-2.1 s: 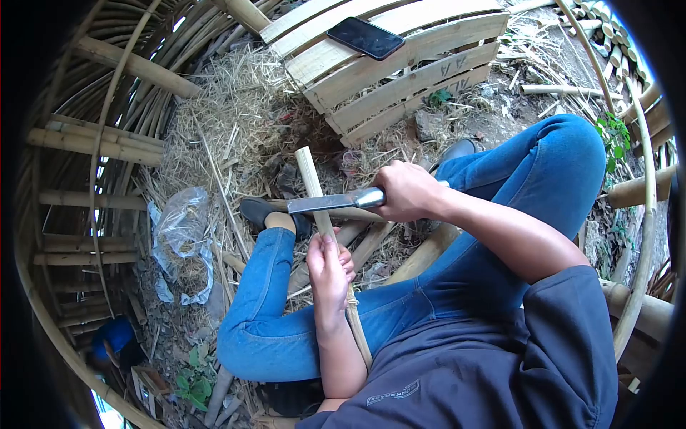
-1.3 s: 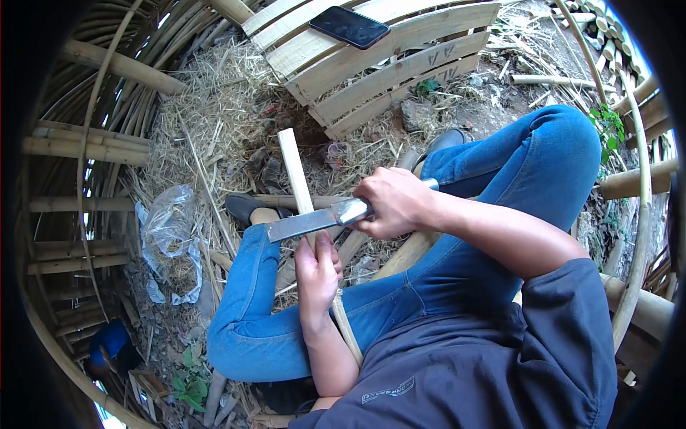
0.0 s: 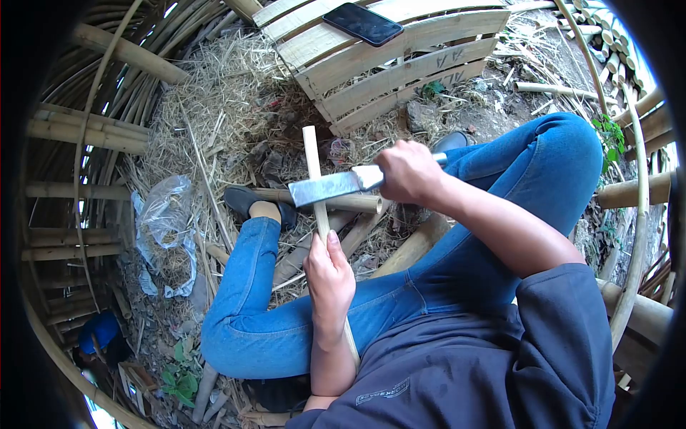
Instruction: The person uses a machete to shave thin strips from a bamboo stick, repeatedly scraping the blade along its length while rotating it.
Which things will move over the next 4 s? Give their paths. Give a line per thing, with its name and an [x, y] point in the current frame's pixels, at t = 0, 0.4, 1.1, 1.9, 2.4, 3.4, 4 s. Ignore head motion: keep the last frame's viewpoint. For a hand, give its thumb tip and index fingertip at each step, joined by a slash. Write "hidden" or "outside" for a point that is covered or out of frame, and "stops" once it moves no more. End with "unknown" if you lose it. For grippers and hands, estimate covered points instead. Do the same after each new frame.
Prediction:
machete: [362, 178] [374, 149] [371, 131] [362, 198] [367, 165] [358, 188] [366, 154]
left hand: [332, 231]/[335, 239] [338, 232]/[340, 246] [336, 232]/[346, 249] [331, 227]/[338, 236] [340, 231]/[343, 245] [325, 225]/[334, 240] [339, 229]/[342, 247]
right hand: [386, 179]/[388, 173] [395, 155]/[397, 149] [392, 145]/[394, 142] [384, 198]/[388, 191] [393, 168]/[393, 160] [384, 188]/[384, 182] [392, 160]/[394, 151]

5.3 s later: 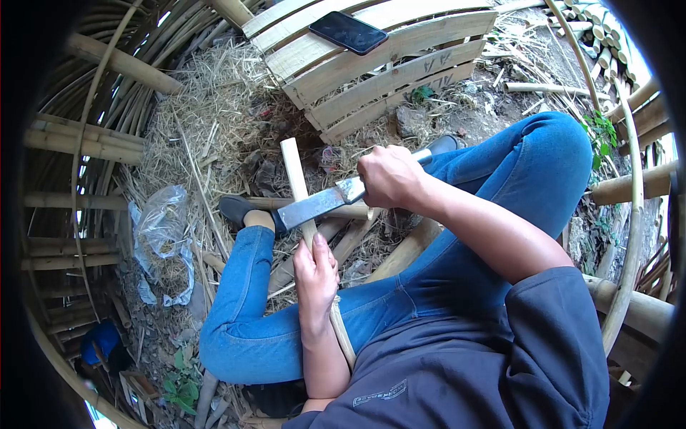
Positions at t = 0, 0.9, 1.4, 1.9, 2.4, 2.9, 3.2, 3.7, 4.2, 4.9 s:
machete: [348, 190] [354, 155] [347, 193] [355, 155] [349, 190] [347, 192] [347, 188] [358, 148] [345, 199] [350, 190]
left hand: [318, 233]/[325, 249] [321, 234]/[329, 254] [335, 241]/[326, 251] [345, 245]/[331, 255] [322, 236]/[322, 245] [326, 240]/[325, 246] [326, 240]/[323, 247] [336, 239]/[332, 254] [320, 237]/[320, 244] [330, 240]/[327, 255]
right hand: [375, 189]/[375, 180] [375, 162]/[370, 155] [372, 192]/[373, 185] [379, 164]/[382, 154] [375, 190]/[374, 183] [372, 192]/[374, 183] [373, 186]/[374, 177] [382, 155]/[381, 146] [368, 201]/[369, 193] [373, 187]/[375, 179]

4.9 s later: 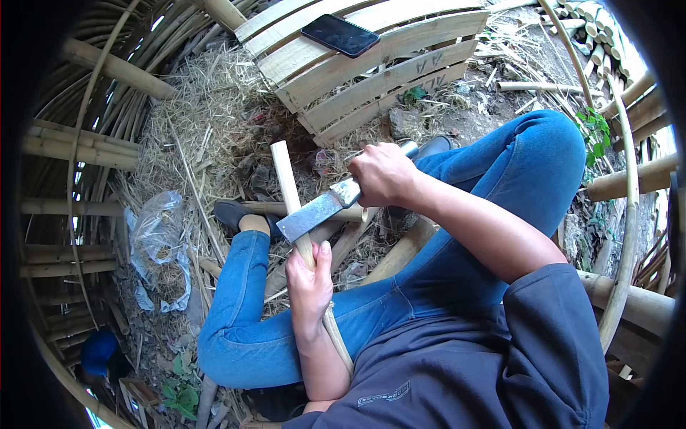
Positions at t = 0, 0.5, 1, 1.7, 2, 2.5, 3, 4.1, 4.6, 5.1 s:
machete: [344, 193] [352, 162] [333, 205] [341, 177] [348, 152] [336, 204] [348, 187] [347, 200] [363, 138] [341, 158]
pale split bamboo stick: [307, 254] [313, 257] [294, 257] [308, 256] [314, 255] [309, 255] [317, 257] [318, 257] [326, 253] [304, 260]
left hand: [325, 243]/[322, 258] [331, 247]/[323, 257] [306, 242]/[304, 259] [346, 255]/[319, 265] [351, 257]/[325, 266] [326, 241]/[319, 251] [319, 241]/[320, 249] [319, 237]/[322, 244] [330, 244]/[332, 253] [315, 250]/[317, 245]
right hand: [367, 190]/[369, 181] [373, 167]/[375, 158] [348, 210]/[351, 197] [368, 176]/[367, 169] [371, 156]/[369, 150] [358, 207]/[363, 196] [369, 186]/[373, 182] [369, 196]/[373, 192] [383, 149]/[389, 144] [341, 175]/[364, 176]

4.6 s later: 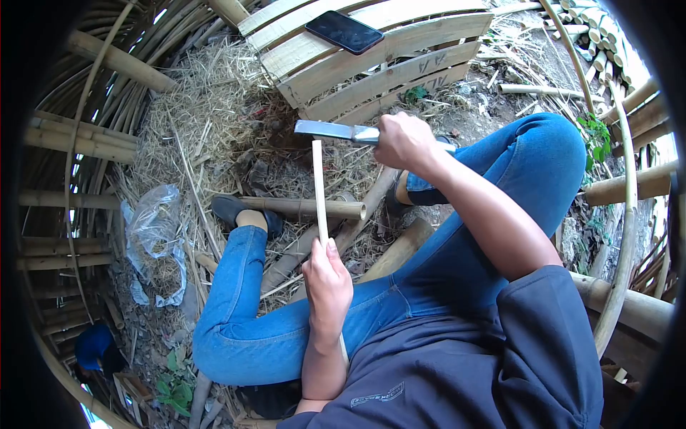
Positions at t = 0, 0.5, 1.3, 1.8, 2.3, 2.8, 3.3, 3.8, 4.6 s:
machete: [364, 135] [342, 154] [336, 203] [333, 220] [333, 221] [342, 217] [345, 213] [344, 188] [343, 210]
pale split bamboo stick: [325, 250] [302, 256] [296, 238] [300, 238] [304, 235] [314, 237] [316, 237] [306, 237] [311, 238]
left hand: [329, 240]/[331, 250] [313, 246]/[316, 242] [309, 246]/[312, 240] [312, 234]/[320, 234] [318, 234]/[323, 242] [319, 235]/[322, 234] [320, 237]/[323, 244] [311, 235]/[313, 247] [316, 237]/[319, 237]
right hand: [384, 147]/[390, 142] [342, 171]/[365, 172] [343, 215]/[354, 206] [342, 231]/[361, 218] [345, 231]/[362, 217] [363, 215]/[368, 209] [366, 208]/[372, 204] [364, 192]/[368, 187] [364, 211]/[366, 200]

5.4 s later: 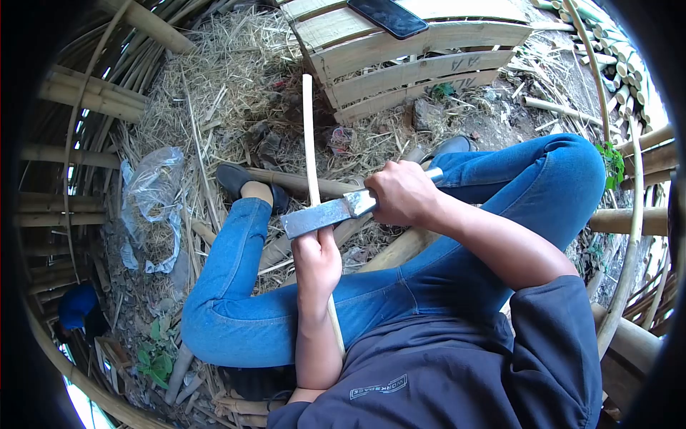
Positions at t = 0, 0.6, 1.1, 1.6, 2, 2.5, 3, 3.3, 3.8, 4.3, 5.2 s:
machete: [358, 203] [368, 169] [359, 208] [361, 204] [364, 184] [359, 195] [357, 207] [365, 165] [355, 202] [369, 165] [365, 178]
left hand: [324, 221]/[327, 216] [333, 218]/[333, 232] [349, 228]/[344, 223] [355, 234]/[345, 234] [354, 239]/[338, 238] [352, 237]/[334, 230] [353, 243]/[340, 246] [358, 247]/[342, 244] [331, 217]/[330, 214] [335, 219]/[334, 231] [335, 222]/[331, 230]
right hand: [381, 205]/[381, 195] [392, 175]/[393, 167] [381, 210]/[381, 202] [383, 205]/[385, 195] [387, 187]/[388, 178] [380, 198]/[381, 190] [382, 207]/[383, 197] [387, 173]/[389, 165] [378, 206]/[381, 195] [391, 172]/[395, 169] [387, 185]/[392, 181]

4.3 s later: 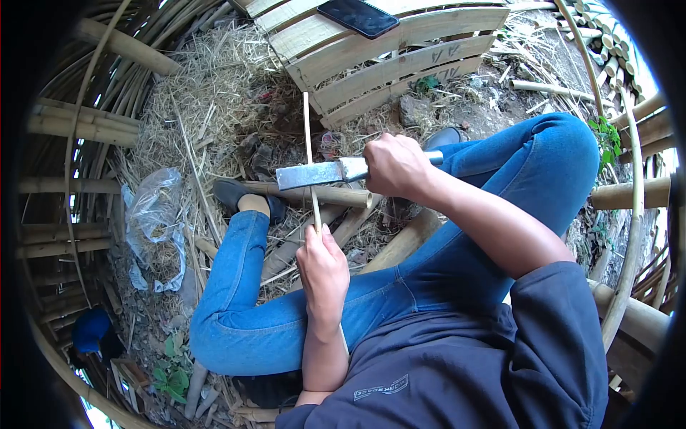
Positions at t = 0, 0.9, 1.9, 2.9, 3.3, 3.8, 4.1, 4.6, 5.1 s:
machete: [354, 168] [352, 181] [346, 203] [350, 198] [348, 197] [350, 179] [347, 175] [346, 199] [344, 193]
pale split bamboo stick: [318, 224] [316, 227] [313, 223] [314, 223] [314, 223] [316, 221] [303, 220] stops
left hand: [324, 226]/[325, 237] [324, 228]/[322, 236] [320, 225]/[325, 227] [320, 225]/[323, 221] [321, 225]/[323, 226] [322, 226]/[326, 236] [313, 225]/[322, 239] [321, 223]/[331, 238] [316, 223]/[327, 236]
right hand: [376, 173]/[380, 169] [373, 186]/[378, 181] [369, 203]/[369, 195] [368, 195]/[367, 189] [369, 193]/[367, 187] [373, 179]/[373, 172] [367, 178]/[367, 173] [366, 199]/[364, 188] [365, 194]/[363, 185]

